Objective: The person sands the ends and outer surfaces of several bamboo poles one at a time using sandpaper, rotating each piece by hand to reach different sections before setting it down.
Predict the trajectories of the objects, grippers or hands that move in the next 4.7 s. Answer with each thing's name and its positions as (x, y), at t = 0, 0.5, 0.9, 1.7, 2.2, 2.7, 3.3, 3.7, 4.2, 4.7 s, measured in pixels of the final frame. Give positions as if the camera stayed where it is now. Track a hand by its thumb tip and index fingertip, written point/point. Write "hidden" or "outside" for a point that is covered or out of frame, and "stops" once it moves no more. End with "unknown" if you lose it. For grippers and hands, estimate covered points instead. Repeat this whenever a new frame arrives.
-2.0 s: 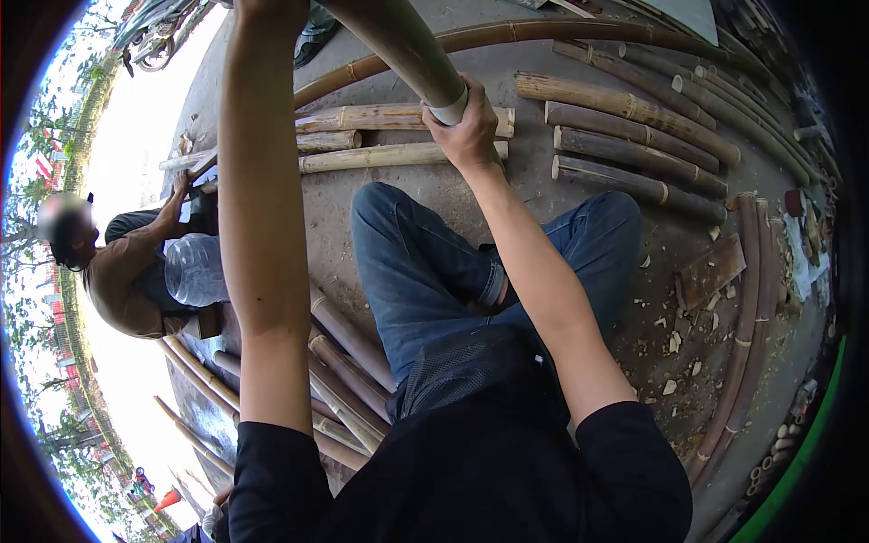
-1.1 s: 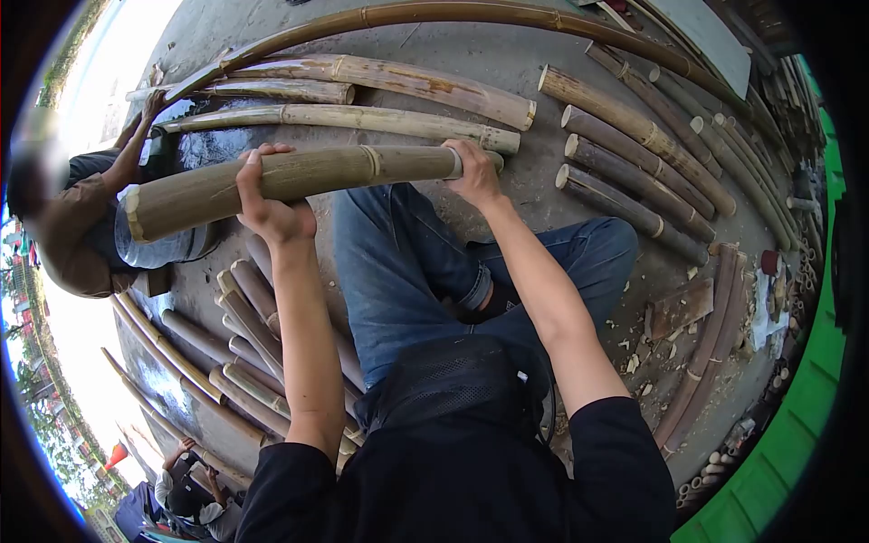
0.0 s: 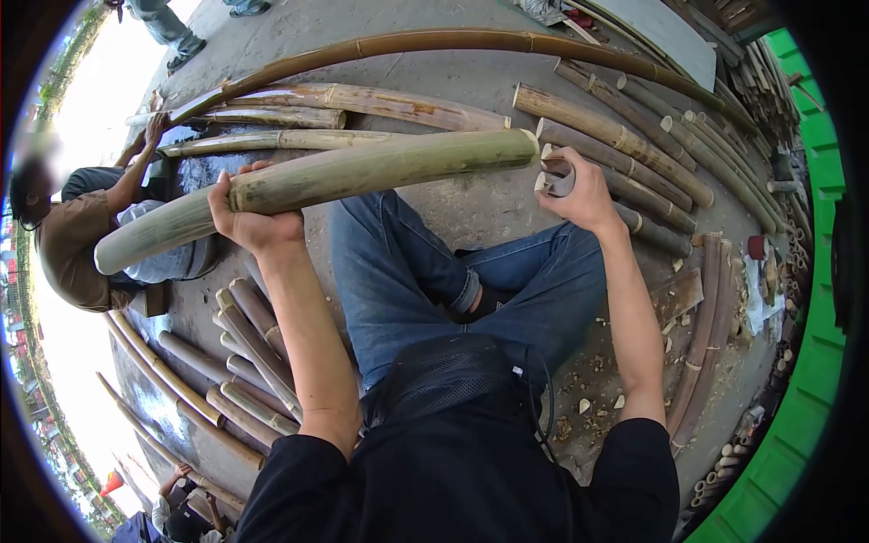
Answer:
green bamboo pole: (319, 179) (325, 180) (292, 181) (284, 216) (316, 188) (335, 173) (342, 175) (349, 176) (330, 165) (324, 152)
piece of sandpaper: (554, 166) (498, 186) (536, 188) (543, 216) (507, 252) (522, 243) (527, 249) (533, 255) (498, 239) (544, 247)
left hand: (220, 180)/(235, 176) (247, 158)/(263, 150) (199, 161)/(217, 150) (196, 265)/(186, 180) (223, 239)/(232, 143) (250, 140)/(252, 108) (236, 163)/(242, 104) (224, 145)/(234, 95) (252, 109)/(265, 106) (215, 98)/(234, 81)
right hand: (542, 195)/(551, 160) (496, 200)/(491, 151) (526, 199)/(519, 151) (522, 246)/(495, 195) (503, 293)/(456, 223) (517, 276)/(486, 206) (526, 288)/(483, 217) (532, 296)/(490, 222) (496, 249)/(488, 176) (519, 259)/(520, 170)

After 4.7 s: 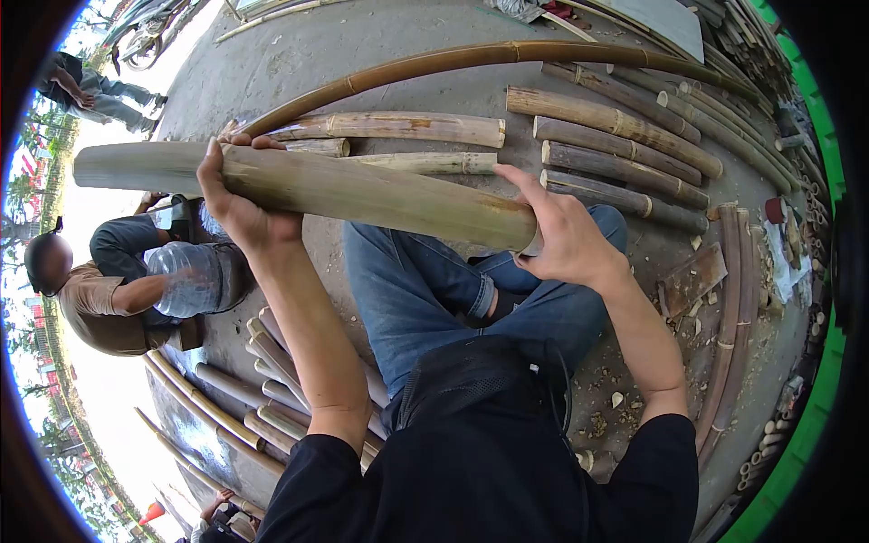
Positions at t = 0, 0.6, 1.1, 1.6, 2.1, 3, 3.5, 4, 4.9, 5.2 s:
green bamboo pole: (310, 185) (338, 195) (370, 201) (430, 214) (551, 171) (480, 165) (479, 159) (498, 157) (524, 150) (538, 150)
piece of sandpaper: (532, 242) (524, 230) (458, 225) (485, 242) (362, 197) (478, 54) (468, 45) (508, 30) (550, 28) (586, 9)
left hand: (213, 152)/(227, 134) (219, 163)/(243, 165) (289, 184)/(316, 162) (216, 182)/(225, 148) (229, 256)/(292, 111) (501, 173)/(473, 152) (503, 159)/(471, 144) (524, 164)/(469, 142) (549, 155)/(501, 118) (555, 155)/(513, 120)
right hand: (511, 257)/(495, 172) (523, 210)/(493, 156) (458, 225)/(427, 141) (489, 249)/(455, 153) (365, 163)/(324, 25) outside outside outside outside outside

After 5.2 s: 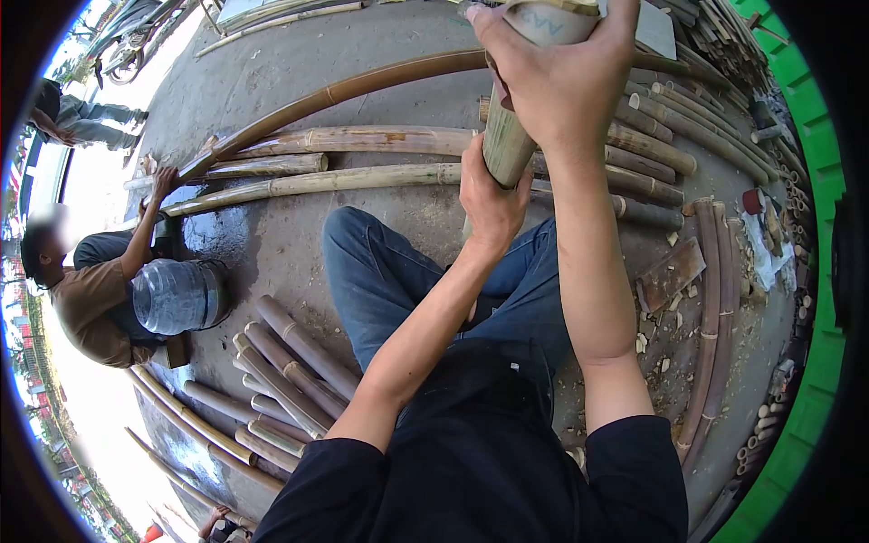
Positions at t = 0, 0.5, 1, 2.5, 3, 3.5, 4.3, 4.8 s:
green bamboo pole: (506, 160) (219, 211) (211, 412) (270, 385) stops
piece of sandpaper: (543, 27) (657, 178) (582, 167) (675, 177) (487, 170) (502, 119) (497, 116) (507, 85)
dark brown bamboo pole: (614, 208) (614, 208) (614, 208) (533, 192) (471, 169) (480, 143) (485, 123) (475, 152)
left hand: (523, 164)/(482, 133) (152, 216)/(149, 209) (170, 405)/(176, 413) (268, 342)/(253, 345) (503, 193)/(477, 149) (516, 168)/(478, 128) (513, 149)/(473, 115) (497, 182)/(482, 148)
right hand: (488, 17)/outside (661, 152)/(683, 147) (565, 173)/(582, 149) (682, 110)/(694, 41) (439, 163)/(498, 96) (458, 99)/(500, 77) (446, 105)/(501, 78) (451, 94)/(468, 41)

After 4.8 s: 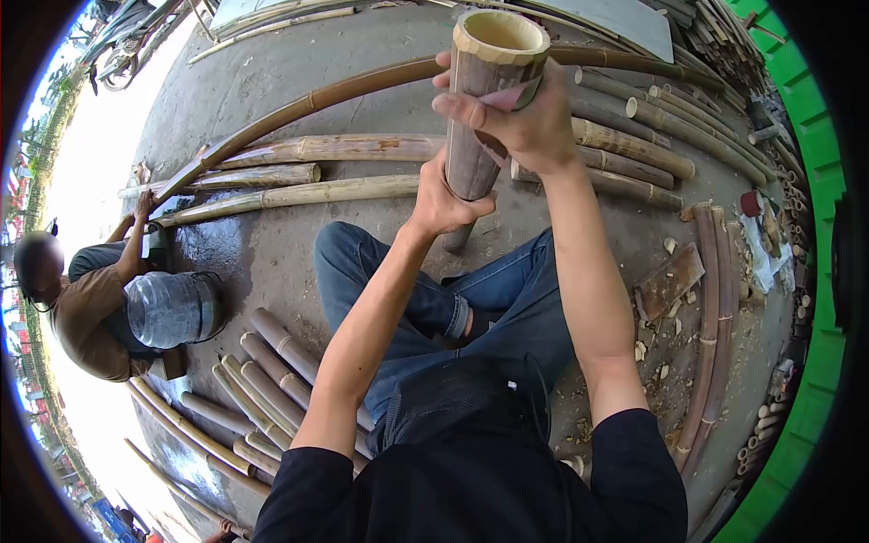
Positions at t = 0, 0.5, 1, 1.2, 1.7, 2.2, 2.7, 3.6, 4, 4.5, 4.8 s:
piece of sandpaper: (505, 100) (488, 128) (529, 42) (488, 121) (498, 61) (514, 76) (476, 164) (491, 161) (444, 174) (411, 117) (432, 175)
dark brown bamboo pole: (470, 176) (468, 163) (476, 170) (466, 165) (460, 173) (458, 185) (465, 170) (478, 177) (471, 167) (492, 144) (435, 148)
left hand: (493, 198)/(478, 162) (507, 185)/(472, 127) (501, 179)/(481, 134) (497, 177)/(478, 129) (478, 194)/(473, 158) (469, 203)/(477, 160) (458, 209)/(489, 153) (435, 219)/(463, 176) (487, 66)/(468, 22) outside (369, 9)/(372, 4)
right hand: (443, 112)/(461, 51) (432, 119)/(472, 69) (440, 55)/(488, 0) (421, 120)/(460, 58) (403, 93)/(440, 36) (406, 119)/(432, 77) (429, 118)/(434, 97) (431, 170)/(470, 93) (404, 171)/(439, 132) (351, 162)/(427, 54) (394, 193)/(422, 135)

